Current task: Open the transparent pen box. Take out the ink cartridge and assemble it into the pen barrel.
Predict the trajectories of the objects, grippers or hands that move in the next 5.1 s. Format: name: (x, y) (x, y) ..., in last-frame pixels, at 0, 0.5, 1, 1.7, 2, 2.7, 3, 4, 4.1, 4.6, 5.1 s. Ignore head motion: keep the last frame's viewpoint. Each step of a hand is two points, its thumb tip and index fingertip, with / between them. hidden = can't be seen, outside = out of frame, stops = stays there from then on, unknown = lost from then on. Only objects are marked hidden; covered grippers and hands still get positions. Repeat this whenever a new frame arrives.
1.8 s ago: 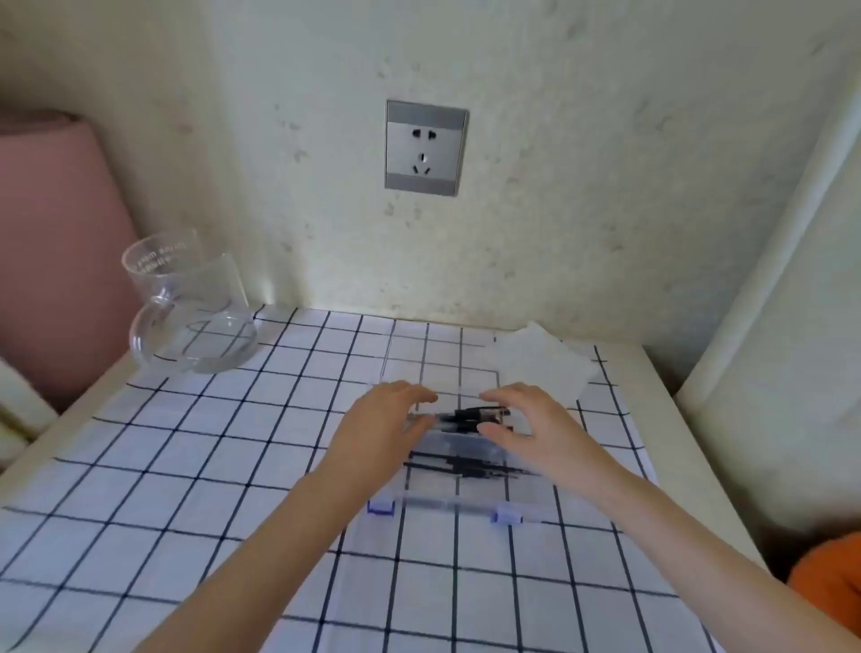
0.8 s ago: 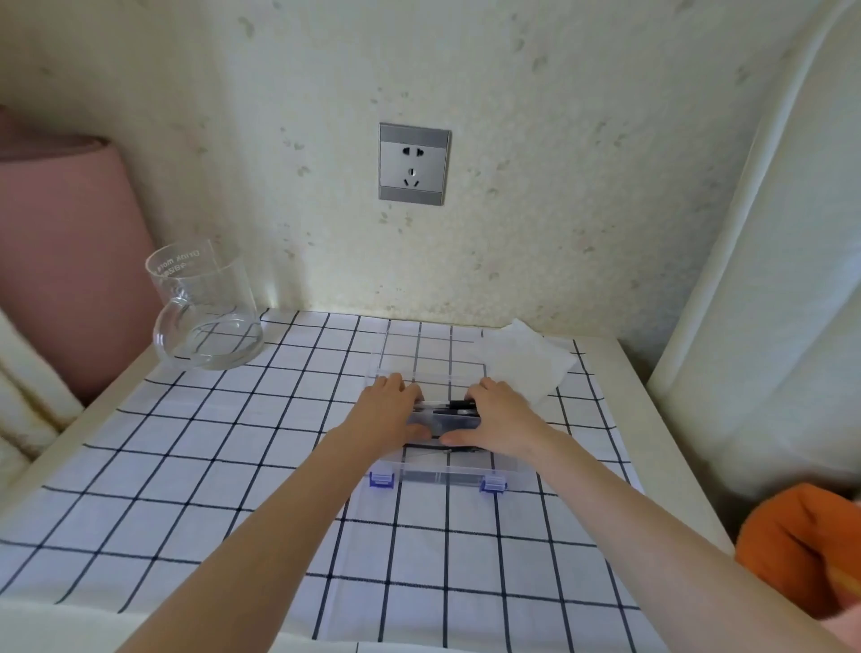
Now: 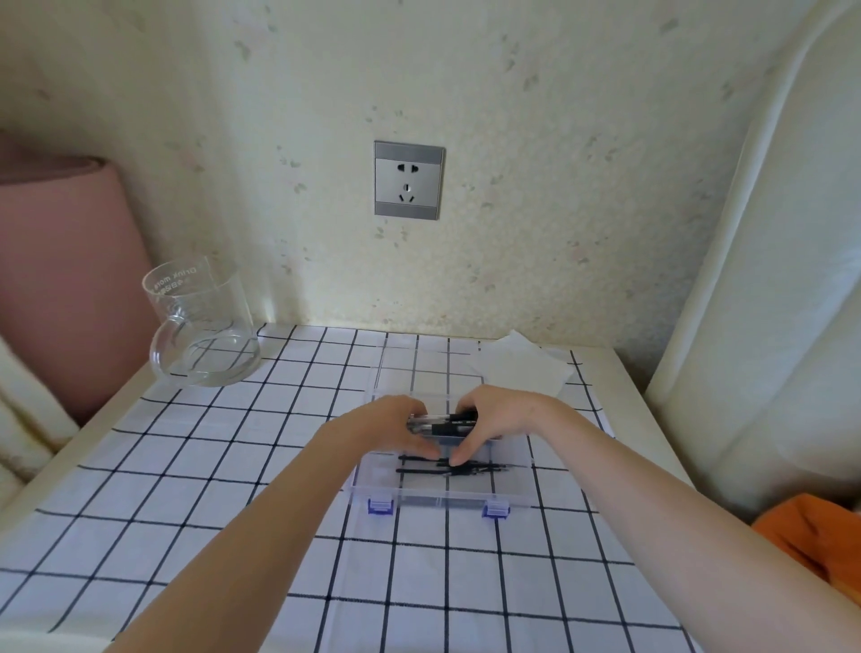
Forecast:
bunch of black gel pens: (439, 425) (438, 394) outside (442, 641) outside outside stops
clear pen with black grip: hidden hidden hidden hidden hidden (431, 616) (421, 587) (437, 597) (429, 600) (417, 620) (409, 585)
clear pen cap with black clip: hidden hidden hidden hidden hidden (492, 644) (493, 579) (513, 596) (502, 598) (496, 603) outside
left hand: (444, 453)/(426, 430) (436, 416)/(425, 393) outside/(432, 604) (433, 624)/(431, 538) (441, 620)/(433, 542) (448, 632)/(439, 575) (428, 600)/(429, 568) (485, 643)/(484, 566) (489, 620)/(494, 576) (496, 622)/(462, 612) (460, 582)/(449, 567)
right hand: (447, 464)/(456, 440) (453, 426)/(456, 406) (465, 613)/(457, 588) (487, 615)/(469, 568) outside/(482, 531) outside/(475, 633) (485, 613)/(477, 594) (503, 609)/(497, 590) (491, 609)/(487, 588) (492, 602)/(485, 603) outside/(496, 652)

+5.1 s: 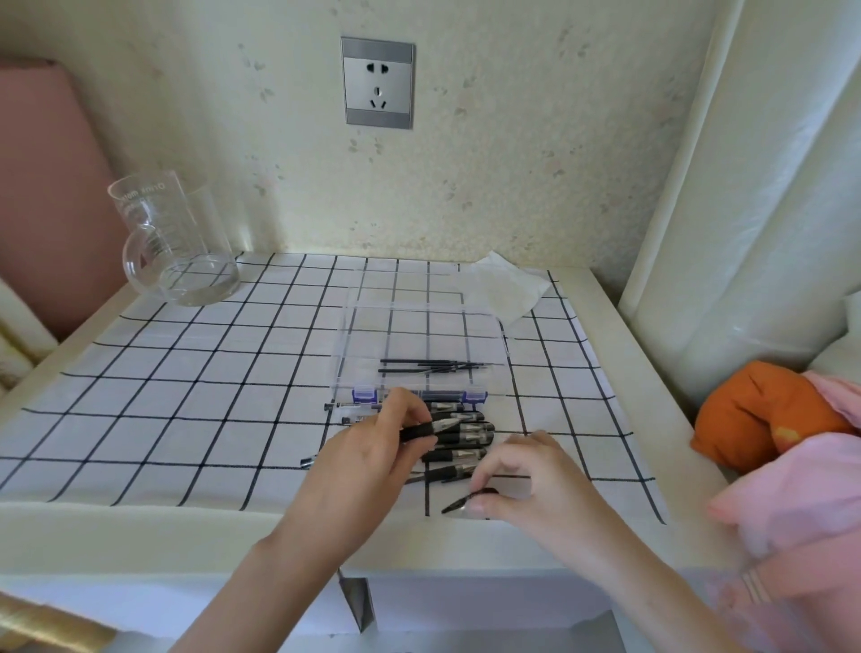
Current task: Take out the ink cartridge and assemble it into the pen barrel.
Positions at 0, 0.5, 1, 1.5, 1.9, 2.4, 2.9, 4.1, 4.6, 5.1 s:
clear pen with black grip: (389, 439) (398, 450) (404, 442) (406, 444) (404, 445) (397, 441) stops
clear pen cap with black clip: (471, 502) (464, 486) stops
silver pen tip cone: (448, 423) (464, 452) (473, 443) (477, 443) (485, 440) (519, 467) (517, 484) stops
pale bluish ink refill: hidden hidden hidden hidden hidden hidden hidden (581, 454) (582, 467) (583, 484)
left hand: (437, 437)/(426, 421) (457, 458)/(452, 440) (458, 452)/(447, 427) (459, 464)/(444, 433) (458, 456)/(447, 437) (442, 439)/(435, 422) (453, 448)/(443, 428) (451, 450)/(444, 429) (452, 446)/(446, 426) (444, 441)/(438, 422)
right hand: (465, 503)/(471, 494) (459, 451)/(454, 453) (470, 450)/(470, 442) (474, 450)/(473, 439) (482, 448)/(479, 436) (515, 464)/(516, 465) (505, 470)/(503, 449) (565, 391)/(562, 400) (455, 355)/(442, 359) (449, 347)/(443, 348)

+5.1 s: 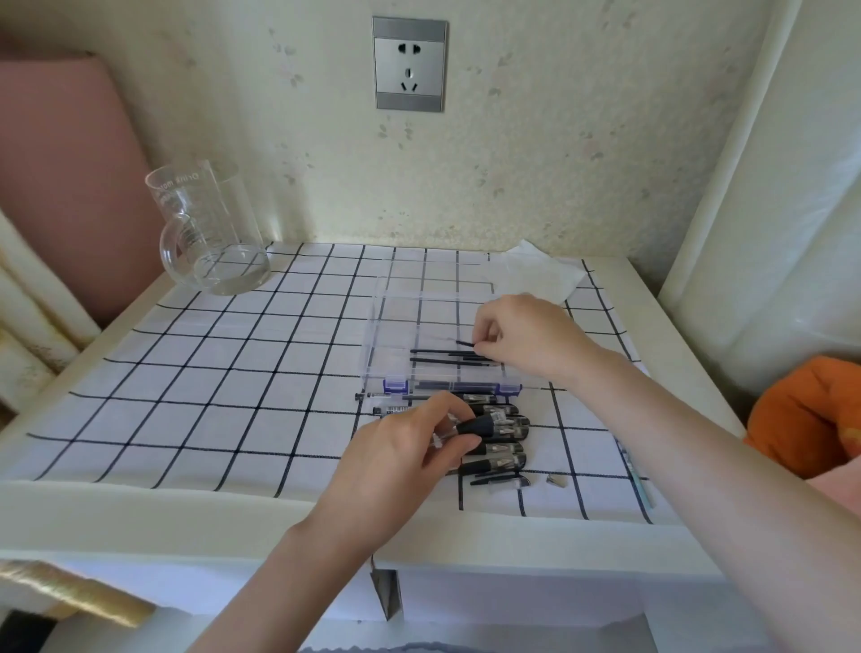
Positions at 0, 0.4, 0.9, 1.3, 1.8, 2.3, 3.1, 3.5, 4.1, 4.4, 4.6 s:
silver pen tip cone: (557, 481) (557, 481) (557, 481) (557, 481) (557, 481) (546, 462) (528, 407) (504, 425) stops
clear ink refill with black end: (464, 343) (514, 362) (554, 377) (555, 376) (461, 423) hidden hidden hidden hidden hidden hidden
right hand: (482, 338)/(475, 339) (522, 417)/(510, 373) (629, 341)/(604, 350) (631, 338)/(608, 349) (509, 440)/(497, 428) (543, 463)/(541, 463) (523, 414)/(512, 401) (506, 423)/(496, 415) (502, 421)/(496, 419) (500, 420)/(494, 424) (499, 425)/(494, 426)

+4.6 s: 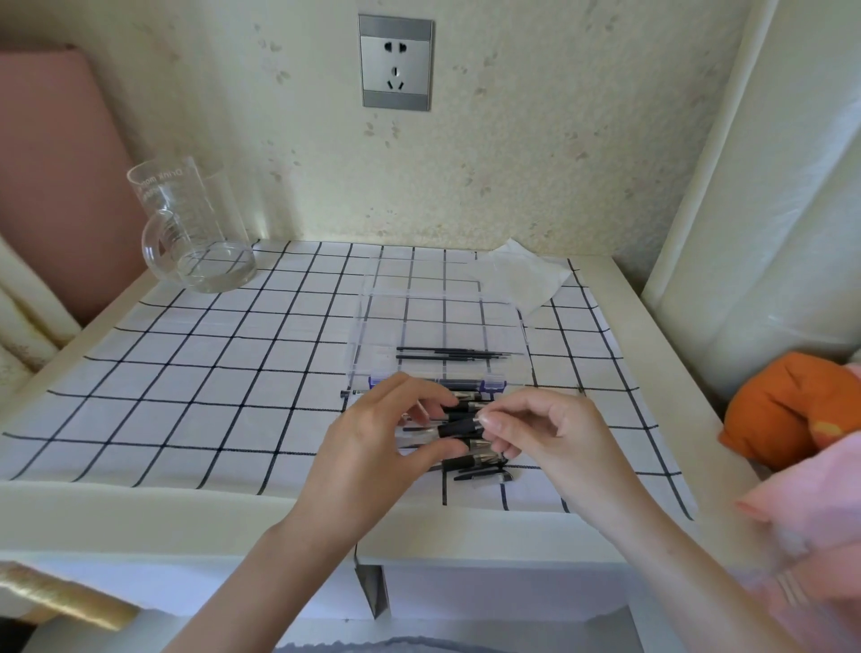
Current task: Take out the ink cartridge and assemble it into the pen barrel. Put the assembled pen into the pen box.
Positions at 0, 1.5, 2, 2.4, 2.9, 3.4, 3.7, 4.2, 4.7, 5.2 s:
clear pen with black grip: (417, 432) (407, 419) (412, 420) (420, 429) (411, 397) (428, 301) (425, 326) stops
clear pen cap with black clip: (483, 475) (484, 461) (509, 403) (495, 410) (481, 383) (477, 305) (470, 326) stops
silver pen tip cone: (483, 425) (486, 405) (489, 405) hidden hidden hidden hidden hidden hidden hidden
left hand: (469, 444)/(458, 407) (442, 418)/(443, 410) (444, 422)/(448, 413) (448, 427)/(455, 422) (432, 405)/(433, 397) (439, 302)/(446, 295) (435, 302)/(436, 305) (435, 438)/(449, 431) (459, 467)/(461, 460) (477, 465)/(476, 457)
right hand: (482, 421)/(476, 421) (490, 450)/(489, 454) (523, 389)/(508, 396) (501, 406)/(488, 409) (498, 398)/(496, 395) (485, 438)/(472, 438) (490, 428)/(477, 431) (487, 447)/(473, 437) (465, 456)/(467, 454) (472, 454)/(473, 461)

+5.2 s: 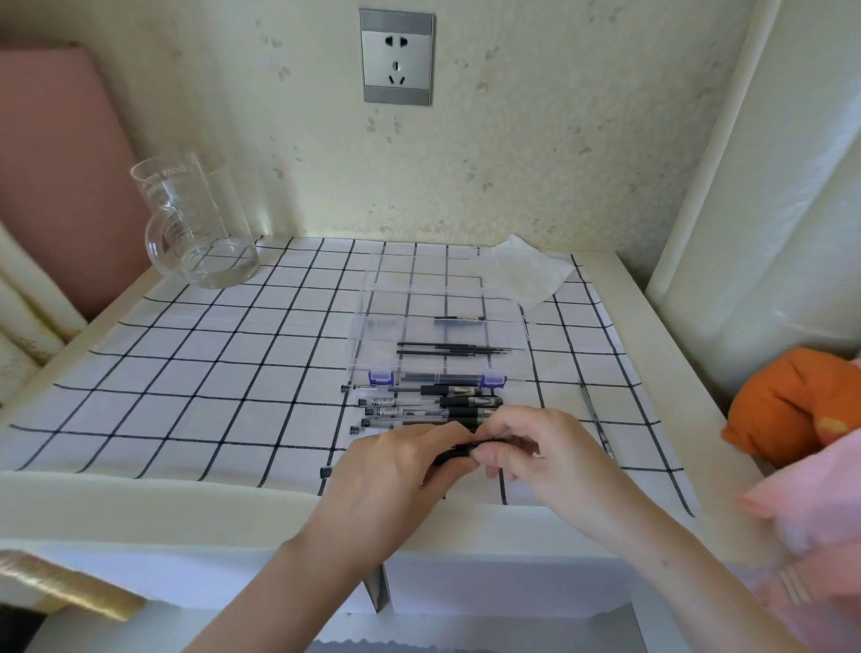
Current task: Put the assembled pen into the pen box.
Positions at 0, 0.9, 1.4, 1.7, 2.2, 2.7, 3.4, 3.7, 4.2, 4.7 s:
clear pen with black grip: (417, 459) (383, 447) (399, 443) (406, 440) (408, 441) (411, 449) (408, 452) (407, 450) (408, 449) (405, 437)
clear pen cap with black clip: (491, 446) (484, 471) (483, 486) stops
silver pen tip cone: hidden (453, 432) (469, 440) (473, 435) (479, 432) (479, 444) (473, 441) (476, 437) (475, 440) (482, 458)
left hand: (475, 458)/(474, 451) (442, 439)/(425, 423) (461, 445)/(451, 434) (468, 456)/(458, 417) (456, 440)/(449, 425) (472, 450)/(461, 436) (456, 468)/(447, 441) (450, 462)/(447, 447) (456, 458)/(452, 441) (445, 438)/(445, 425)
right hand: (471, 448)/(471, 455) (471, 489)/(468, 465) (467, 440)/(463, 443) (470, 442)/(467, 435) (462, 457)/(462, 395) (485, 447)/(477, 448) (478, 448)/(475, 436) (484, 424)/(476, 438) (478, 438)/(474, 439) (475, 458)/(475, 457)

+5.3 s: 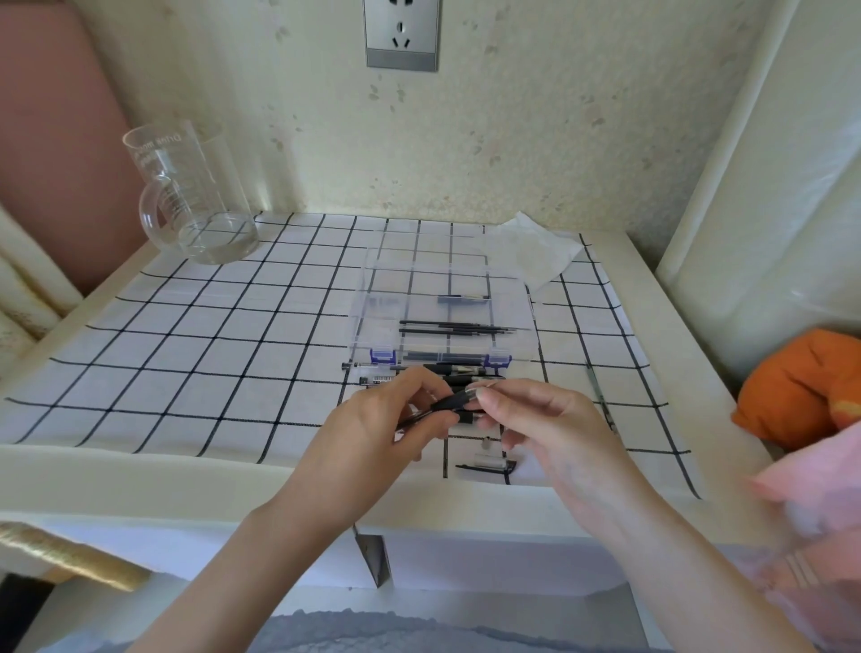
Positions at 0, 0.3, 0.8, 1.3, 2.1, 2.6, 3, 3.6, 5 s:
silver pen tip cone: (487, 443) (487, 443) (487, 443) (487, 443) (487, 443) (487, 443) (487, 443) (487, 443) (491, 372)
black ink refill: (428, 412) (530, 359) (578, 413) (579, 414) (580, 416) (580, 416) (580, 416) (580, 416) hidden
black ink refill: (455, 331) (455, 331) (455, 331) (450, 331) (444, 310) (488, 330) (536, 353) (528, 359) (418, 412)
right hand: (480, 397)/(469, 393) (590, 317)/(574, 325) (565, 362)/(570, 375) (465, 316)/(458, 321) (471, 305)/(460, 307) (494, 342)/(483, 331) (606, 310)/(574, 328) (590, 316)/(564, 331) (497, 374)/(484, 370)

